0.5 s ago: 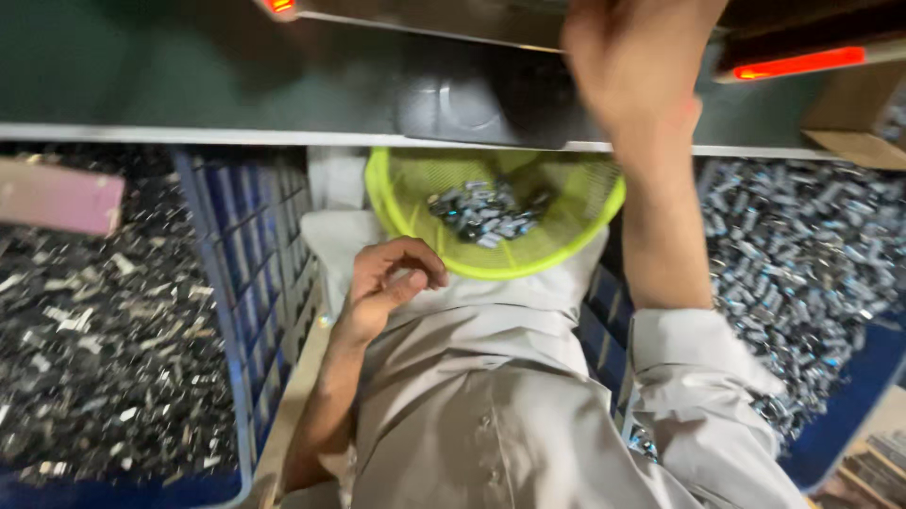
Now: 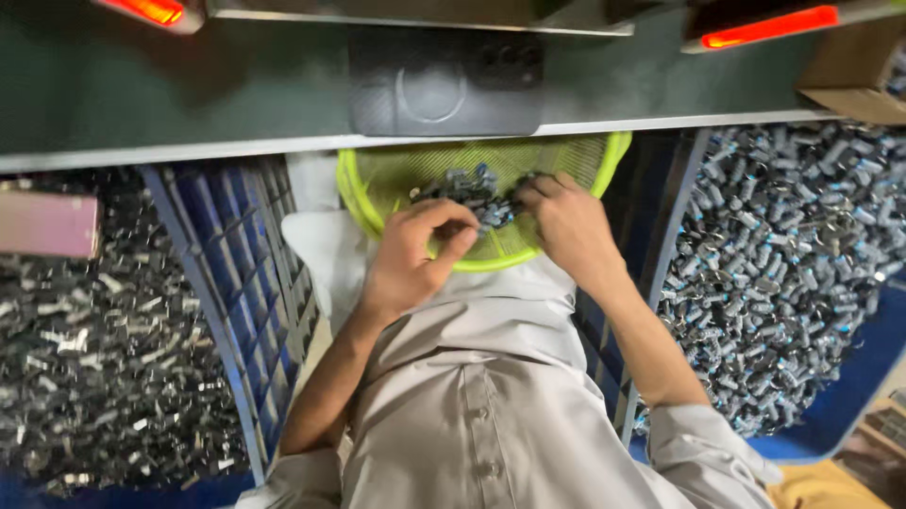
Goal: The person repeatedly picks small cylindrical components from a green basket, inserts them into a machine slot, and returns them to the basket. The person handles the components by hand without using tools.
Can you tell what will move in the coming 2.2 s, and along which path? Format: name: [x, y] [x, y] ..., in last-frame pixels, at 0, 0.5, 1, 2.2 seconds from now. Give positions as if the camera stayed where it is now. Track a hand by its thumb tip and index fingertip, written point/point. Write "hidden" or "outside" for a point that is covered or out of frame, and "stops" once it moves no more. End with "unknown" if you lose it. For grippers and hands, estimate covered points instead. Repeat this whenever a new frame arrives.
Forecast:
small grey cylindrical component: hidden [524, 185] [485, 225] outside
left hand: [475, 234]/[472, 228] [446, 264]/[438, 246] [471, 242]/[464, 223] [390, 258]/[411, 259]
right hand: [538, 221]/[526, 200] [528, 227]/[517, 208] [502, 220]/[506, 206] outside

